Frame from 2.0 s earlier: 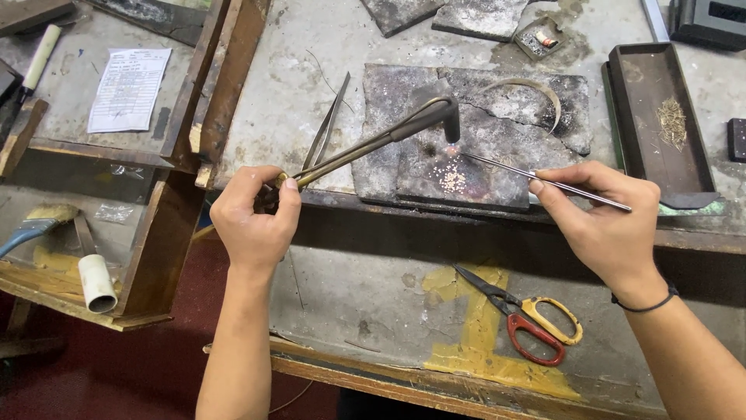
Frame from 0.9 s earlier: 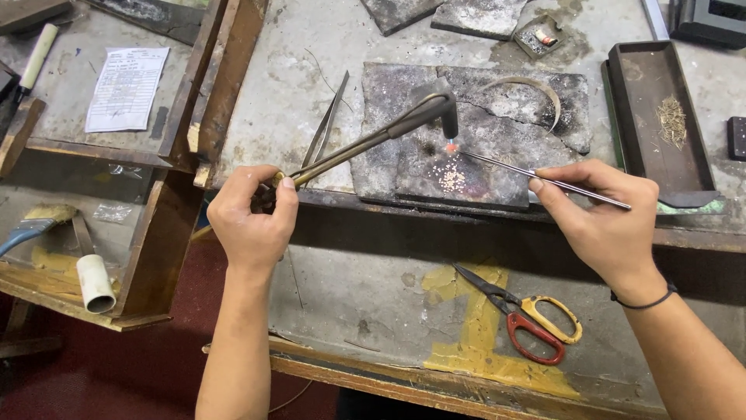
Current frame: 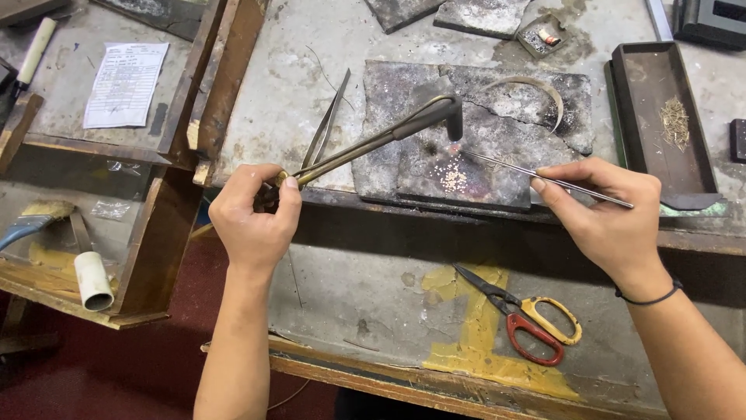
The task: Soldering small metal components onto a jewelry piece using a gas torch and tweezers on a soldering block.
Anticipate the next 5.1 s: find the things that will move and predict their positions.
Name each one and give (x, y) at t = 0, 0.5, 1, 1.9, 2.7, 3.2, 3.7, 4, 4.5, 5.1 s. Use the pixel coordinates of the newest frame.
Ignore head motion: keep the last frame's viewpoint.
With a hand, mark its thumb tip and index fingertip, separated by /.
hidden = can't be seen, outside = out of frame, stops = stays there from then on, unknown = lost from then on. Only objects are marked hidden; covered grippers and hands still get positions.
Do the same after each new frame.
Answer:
long steel tweezers: (551, 180) (605, 199) (672, 227) (587, 209) (585, 221) (570, 195) (559, 172) stops
left hand: (285, 177)/(284, 176) (271, 176)/(271, 175) (275, 177)/(273, 174) (268, 180)/(268, 177) (269, 179)/(271, 177) (274, 181)/(273, 176) (281, 178)/(282, 177) stops
right hand: (539, 181)/(543, 179) (590, 198)/(603, 192) (656, 221)/(667, 218) (583, 208)/(587, 206) (579, 218)/(583, 216) (562, 197)/(566, 192) (548, 173)/(554, 173) stops

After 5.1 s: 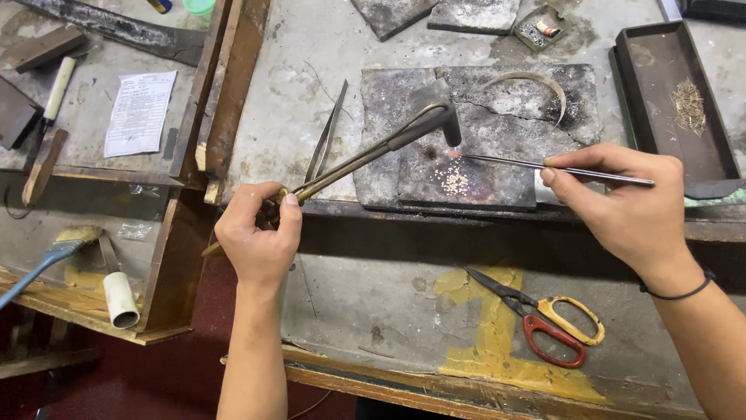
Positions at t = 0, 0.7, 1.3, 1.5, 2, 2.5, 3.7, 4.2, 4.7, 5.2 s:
brass gas torch: (357, 161) (356, 162) (337, 153) (345, 159) (349, 161) (342, 156) stops
long steel tweezers: (559, 169) (557, 170) (553, 171) (551, 172) (559, 174) (550, 174) (566, 181) (693, 224) (691, 227) (601, 217)
left hand: (285, 196)/(284, 192) (285, 196)/(285, 194) (267, 195)/(265, 191) (274, 194)/(274, 192) (280, 193)/(279, 193) (273, 193)/(273, 191) (268, 192)/(267, 191) stops
right hand: (550, 169)/(552, 168) (546, 170)/(551, 167) (544, 171)/(547, 170) (541, 174)/(543, 173) (546, 173)/(548, 171) (538, 173)/(541, 171) (551, 178)/(555, 178) (678, 218)/(690, 214) (674, 220)/(682, 214) (591, 216)/(599, 212)

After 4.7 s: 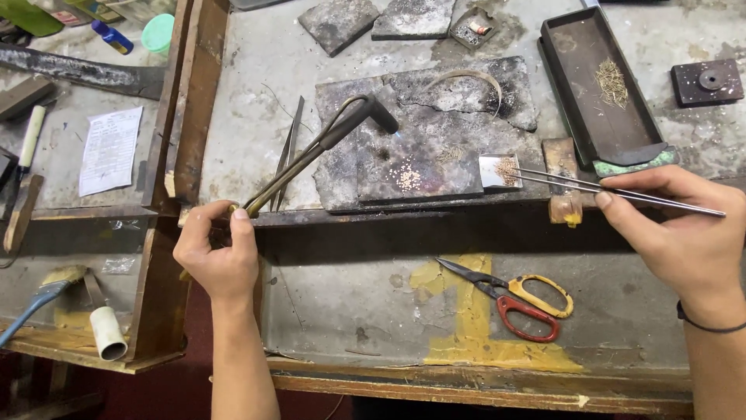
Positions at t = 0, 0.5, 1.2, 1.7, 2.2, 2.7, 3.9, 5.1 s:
long steel tweezers: (619, 192) (537, 194) (540, 199) (536, 200) (548, 199) (539, 203) (552, 200) (515, 141)
left hand: (235, 212)/(233, 208) (230, 212)/(229, 208) (231, 214)/(230, 210) (232, 214)/(232, 210) (234, 214)/(232, 209) (235, 213)/(234, 209) (235, 214)/(234, 209) (248, 209)/(248, 209)
right hand: (604, 189)/(610, 182) (529, 194)/(535, 189) (530, 198)/(536, 193) (527, 200)/(531, 196) (537, 201)/(545, 193) (532, 205)/(539, 200) (543, 198)/(548, 192) (505, 138)/(510, 137)

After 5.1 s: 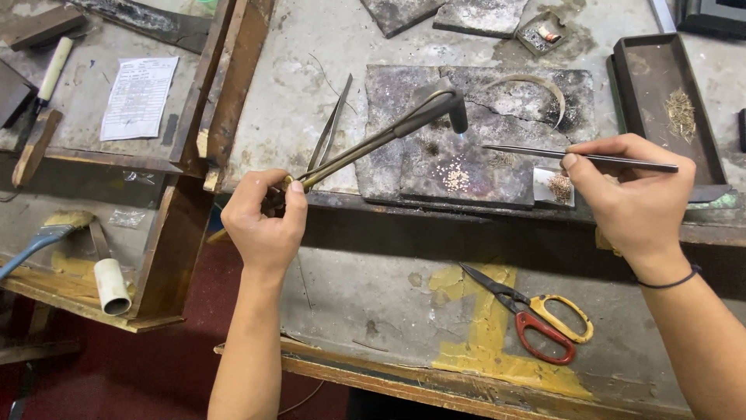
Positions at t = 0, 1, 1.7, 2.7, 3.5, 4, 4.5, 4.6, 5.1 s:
brass gas torch: (361, 149) (360, 148) (358, 150) (353, 149) (343, 146) (342, 146) (346, 148) (345, 148) (341, 143)
long steel tweezers: (580, 157) (554, 164) (547, 165) (545, 167) (537, 166) (528, 167) stops
left hand: (291, 182)/(290, 182) (291, 181)/(288, 179) (289, 180)/(286, 180) (283, 180)/(282, 180) (275, 179)/(273, 179) (275, 178)/(273, 177) (280, 179)/(278, 179) (278, 179)/(277, 177) (273, 179)/(270, 179)
right hand: (570, 153)/(575, 152) (546, 162)/(550, 159) (540, 165)/(544, 160) (539, 165)/(541, 162) (530, 165)/(533, 163) (523, 168)/(525, 162) stops

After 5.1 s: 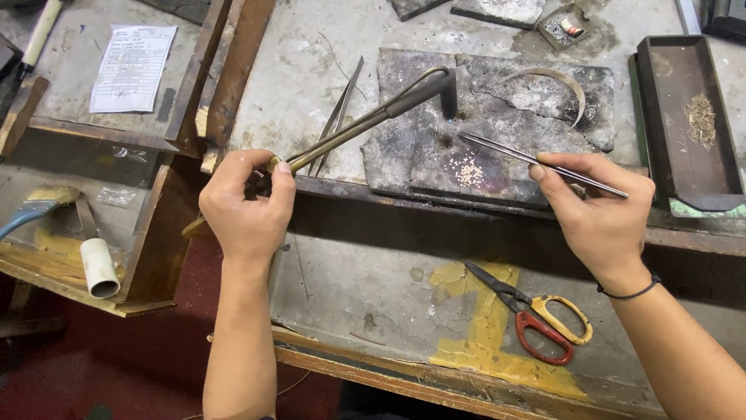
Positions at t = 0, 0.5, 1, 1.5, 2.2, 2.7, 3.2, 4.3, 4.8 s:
brass gas torch: (352, 131) (355, 134) (354, 134) (355, 130) (348, 133) (349, 136) (375, 148) (367, 138) (365, 139)
long steel tweezers: (544, 165) (545, 163) (545, 164) (646, 204) (643, 230) (623, 223) (601, 222) (581, 219) (586, 208)
left hand: (278, 165)/(275, 164) (282, 166)/(279, 165) (280, 166)/(278, 164) (277, 166)/(276, 163) (268, 170)/(265, 162) (268, 171)/(266, 164) (293, 173)/(290, 171) (285, 170)/(284, 168) (284, 170)/(282, 167)
right hand: (539, 166)/(542, 160) (540, 164)/(542, 157) (541, 163)/(543, 160) (639, 194)/(646, 190) (627, 229)/(641, 219) (614, 220)/(619, 218) (597, 223)/(604, 216) (577, 217)/(586, 214) (584, 206)/(592, 204)

